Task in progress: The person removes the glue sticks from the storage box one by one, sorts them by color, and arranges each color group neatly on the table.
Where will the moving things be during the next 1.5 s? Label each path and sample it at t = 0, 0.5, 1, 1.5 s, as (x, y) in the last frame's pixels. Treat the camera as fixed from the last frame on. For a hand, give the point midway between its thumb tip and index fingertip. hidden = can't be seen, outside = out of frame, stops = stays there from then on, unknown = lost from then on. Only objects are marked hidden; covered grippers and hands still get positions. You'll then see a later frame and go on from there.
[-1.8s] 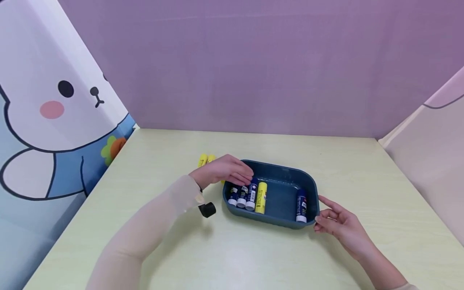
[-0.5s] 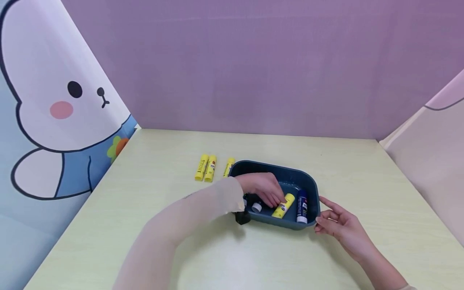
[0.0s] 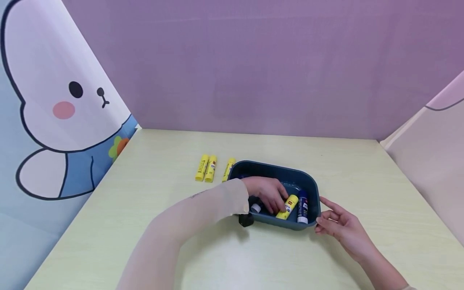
yellow glue stick: (287, 207) (288, 207) (284, 201) (279, 186)
left hand: (286, 206) (287, 207) (284, 198) (278, 184)

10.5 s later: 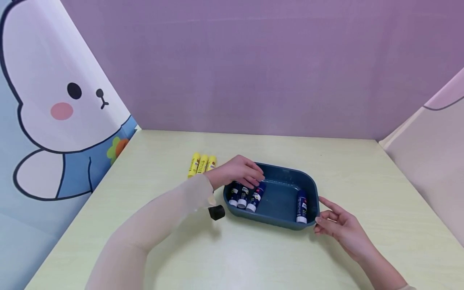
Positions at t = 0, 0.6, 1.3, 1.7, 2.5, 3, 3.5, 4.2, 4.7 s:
blue glue stick: (302, 207) (302, 207) (302, 207) (304, 207) (306, 203) (304, 191) (296, 173) (270, 171) (251, 174)
left hand: (262, 176) (283, 191) (301, 204) (302, 203) (305, 200) (303, 187) (293, 169) (265, 167) (248, 171)

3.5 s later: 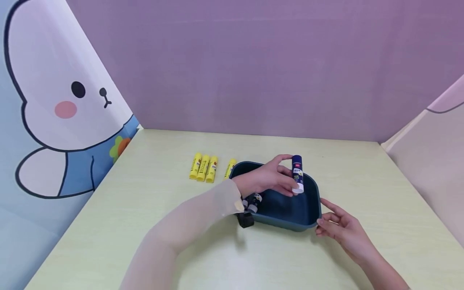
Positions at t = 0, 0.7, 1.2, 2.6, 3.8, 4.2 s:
blue glue stick: (297, 174) (271, 172) (253, 175) (212, 186) (206, 200) (206, 199)
left hand: (294, 170) (267, 167) (249, 172) (207, 184) (204, 197) (202, 199)

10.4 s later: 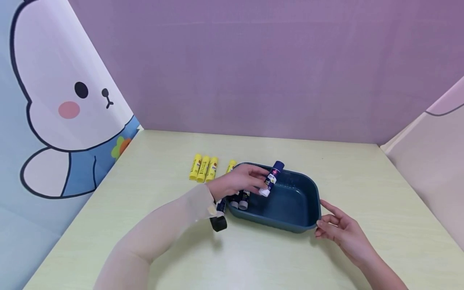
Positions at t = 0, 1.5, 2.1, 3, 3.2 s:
blue glue stick: (271, 179) (226, 178) (212, 183) (207, 197) (206, 198)
left hand: (267, 180) (220, 182) (207, 188) (202, 201) (202, 202)

